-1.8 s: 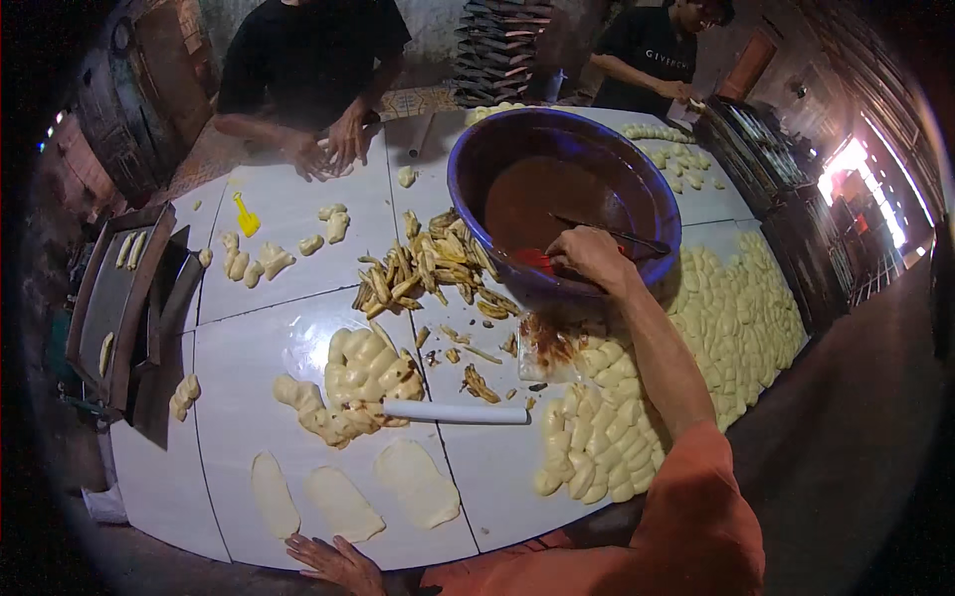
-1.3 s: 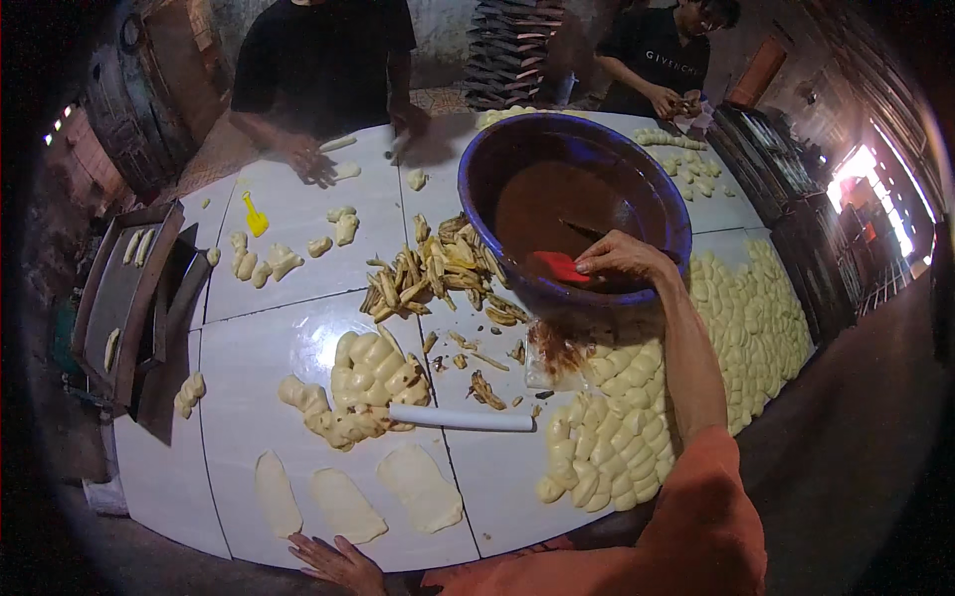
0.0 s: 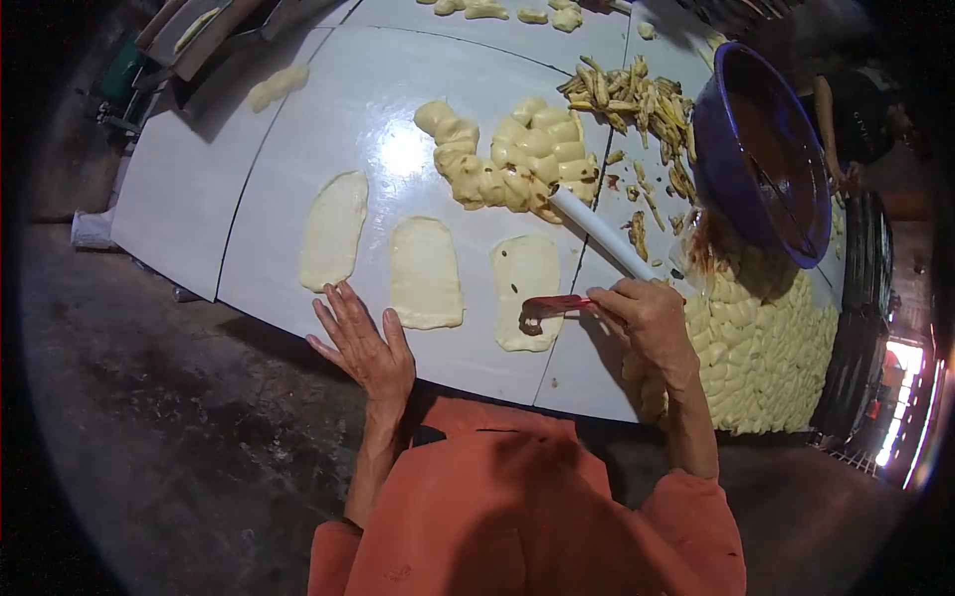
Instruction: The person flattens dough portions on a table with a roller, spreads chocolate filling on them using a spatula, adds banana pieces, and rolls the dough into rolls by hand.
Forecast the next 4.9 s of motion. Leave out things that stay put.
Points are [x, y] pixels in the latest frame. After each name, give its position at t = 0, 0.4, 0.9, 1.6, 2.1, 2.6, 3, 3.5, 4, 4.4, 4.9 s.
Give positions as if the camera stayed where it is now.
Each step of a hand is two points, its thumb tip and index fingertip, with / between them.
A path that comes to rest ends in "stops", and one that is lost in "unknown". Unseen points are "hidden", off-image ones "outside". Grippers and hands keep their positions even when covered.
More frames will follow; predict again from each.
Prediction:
red plastic scoop: [567, 302] [555, 316] [572, 311] [764, 187] [747, 201] [744, 188] [527, 260] [467, 263] [473, 287] [469, 280] [767, 181]
left hand: [386, 308]/[342, 280] [387, 307]/[342, 279] [386, 308]/[338, 281] [362, 310]/[325, 286] [361, 307]/[323, 284] [363, 317]/[323, 293] [388, 310]/[343, 282] [396, 310]/[353, 282] [408, 310]/[353, 281] [404, 308]/[348, 279] [362, 314]/[326, 290]
right hand: [594, 309]/[594, 297] [595, 323]/[596, 307] [593, 328]/[598, 314] [775, 197]/[774, 192] [757, 202]/[752, 200] [760, 196]/[749, 191] [566, 260]/[555, 245] [516, 276]/[496, 255] [508, 304]/[499, 283] [504, 291]/[499, 272] [776, 198]/[770, 191]

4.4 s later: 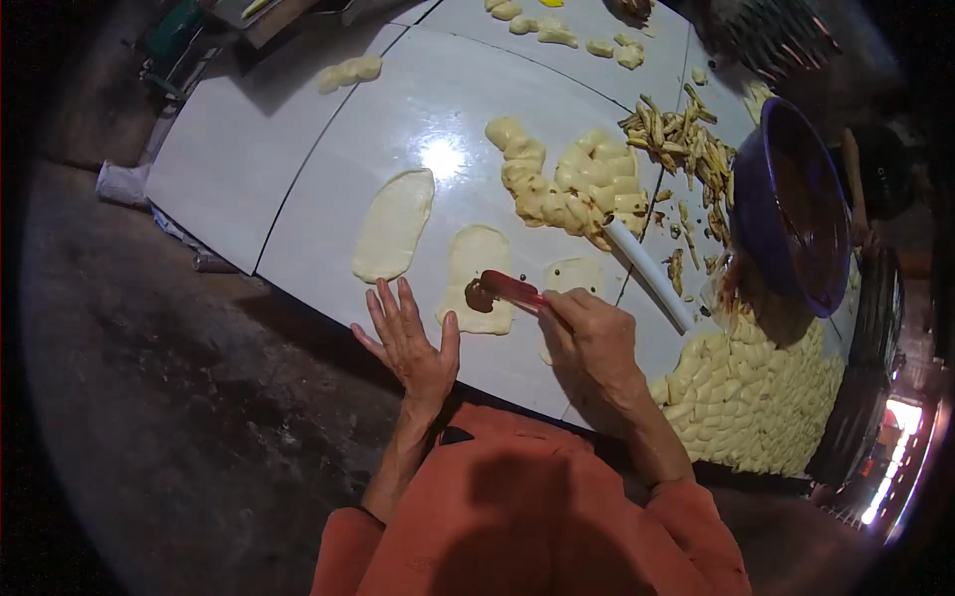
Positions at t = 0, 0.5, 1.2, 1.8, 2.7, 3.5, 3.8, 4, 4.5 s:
red plastic scoop: [521, 294] [805, 234] [782, 254] [772, 233] [415, 225] [432, 257] [425, 233] [432, 235] [498, 225]
left hand: [448, 312]/[399, 276] [405, 312]/[373, 283] [403, 306]/[367, 278] [419, 318]/[379, 285] unknown
right hand: [552, 308]/[550, 290] [803, 250]/[799, 243] [788, 259]/[782, 255] [779, 241]/[770, 237] [463, 254]/[453, 232] [465, 275]/[470, 261] [456, 262]/[460, 249] [462, 266]/[466, 250] [520, 256]/[527, 253]

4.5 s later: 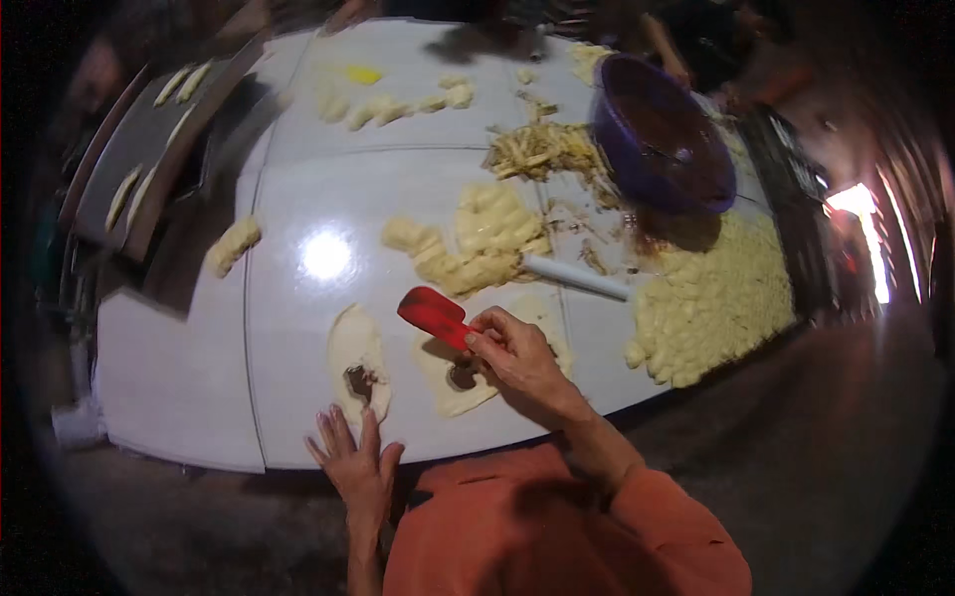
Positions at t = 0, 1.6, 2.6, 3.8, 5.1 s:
red plastic scoop: [443, 320] [674, 248] [670, 278] stops
long dark stirring spatula: [699, 158] [699, 158] [741, 169] [665, 66] [676, 114]
left hand: [396, 440]/[367, 407] [368, 441]/[350, 417] [415, 371]/[393, 341] [579, 96]/[570, 114] [572, 99]/[564, 120]
right hand: [474, 333]/[476, 326] [688, 262]/[688, 257] [753, 173]/[750, 172] [653, 40]/[641, 66] [662, 100]/[655, 126]

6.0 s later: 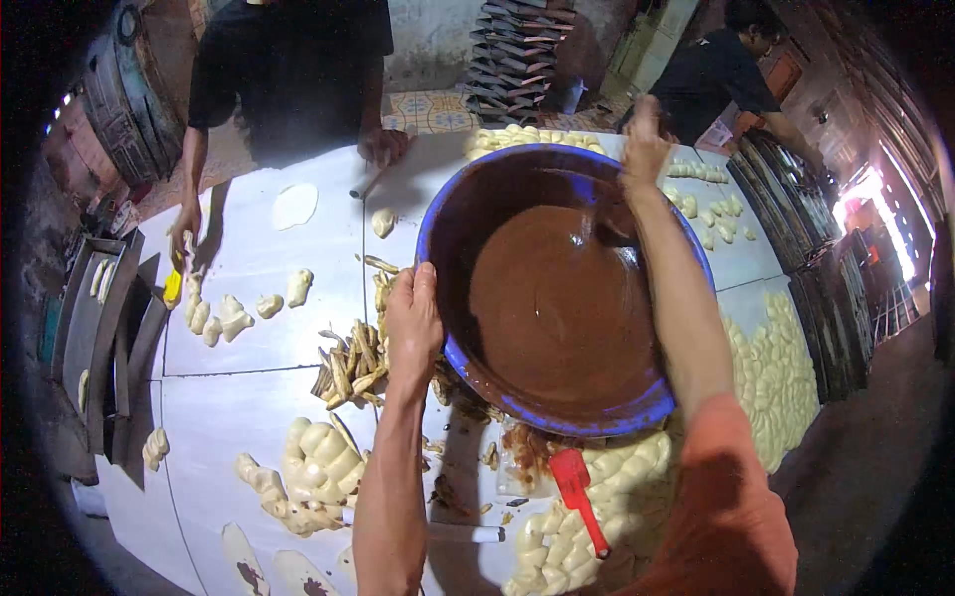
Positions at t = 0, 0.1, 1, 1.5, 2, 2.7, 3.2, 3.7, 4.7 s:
long dark stirring spatula: [627, 186] [508, 171] [645, 264] [654, 229] [601, 264] [588, 335] [580, 301] [600, 312] [674, 328]
left hand: [412, 263]/[425, 287] [399, 270]/[411, 293] [413, 255]/[421, 284] [415, 255]/[423, 285] [414, 257]/[426, 282] [407, 267]/[417, 292] [399, 266]/[408, 294] [402, 260]/[410, 287] [374, 444]/[366, 431]
right hand: [618, 100]/[611, 125] [464, 112]/[472, 135] [692, 162]/[677, 208] [662, 138]/[646, 160] [656, 140]/[646, 192] [608, 254]/[601, 292] [570, 224]/[560, 266] [670, 205]/[645, 257] [740, 362]/[741, 348]

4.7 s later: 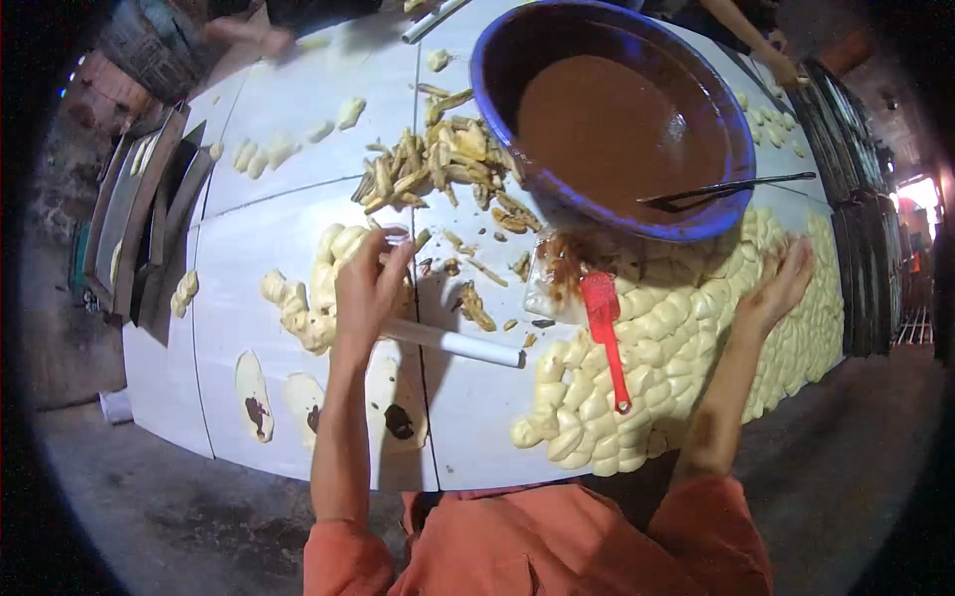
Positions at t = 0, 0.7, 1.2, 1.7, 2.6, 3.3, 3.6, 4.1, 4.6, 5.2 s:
long dark stirring spatula: [724, 188] [724, 188] [697, 160] [720, 188] stops
small banana piece: hidden hidden hidden hidden [550, 289] [550, 289] [550, 289] [473, 359] [396, 425] [402, 425]
left hand: [413, 238]/[406, 230] [406, 356]/[396, 339] [374, 374]/[370, 362] [432, 348]/[425, 334] [476, 344]/[472, 335] [480, 309]/[476, 288] [522, 302]/[515, 285] [549, 296]/[542, 288] [391, 426]/[385, 416] [400, 428]/[397, 415]
right hand: [785, 239]/[787, 230] [617, 208]/[626, 210] [735, 132]/[728, 120] [751, 187]/[761, 164] [564, 280]/[564, 260] [540, 258]/[543, 249] [565, 263]/[568, 256] [587, 285]/[586, 273] [443, 424]/[440, 410] [421, 425]/[417, 413]

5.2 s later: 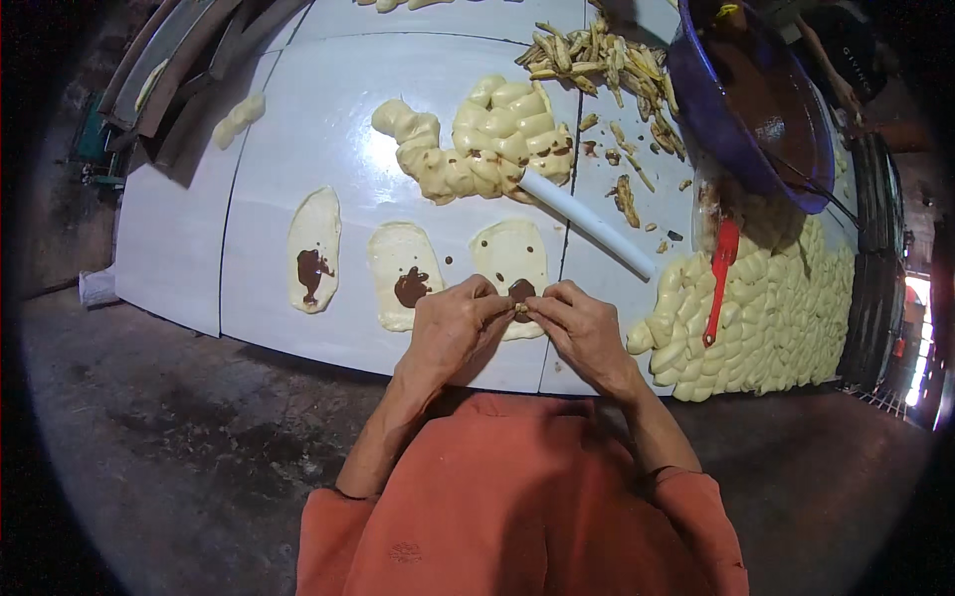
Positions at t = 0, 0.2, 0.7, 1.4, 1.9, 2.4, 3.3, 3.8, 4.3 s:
flattened oval dough sheet: [510, 274] [510, 274] [514, 268] [513, 265] [512, 261] [509, 257] [512, 251] [513, 249] [507, 239]
left hand: [510, 313]/[510, 297] [508, 330]/[511, 307] [492, 302]/[490, 294] [500, 296]/[494, 287] [492, 300]/[501, 278] [474, 293]/[487, 271] [495, 278]/[494, 260] [492, 270]/[489, 259] [478, 262]/[486, 239]
right hand: [534, 313]/[534, 298] [545, 329]/[545, 308] [558, 298]/[557, 289] [543, 293]/[550, 282] [540, 279]/[549, 271] [540, 284]/[540, 261] [544, 270]/[544, 256] [540, 263]/[544, 249] [537, 253]/[538, 231]

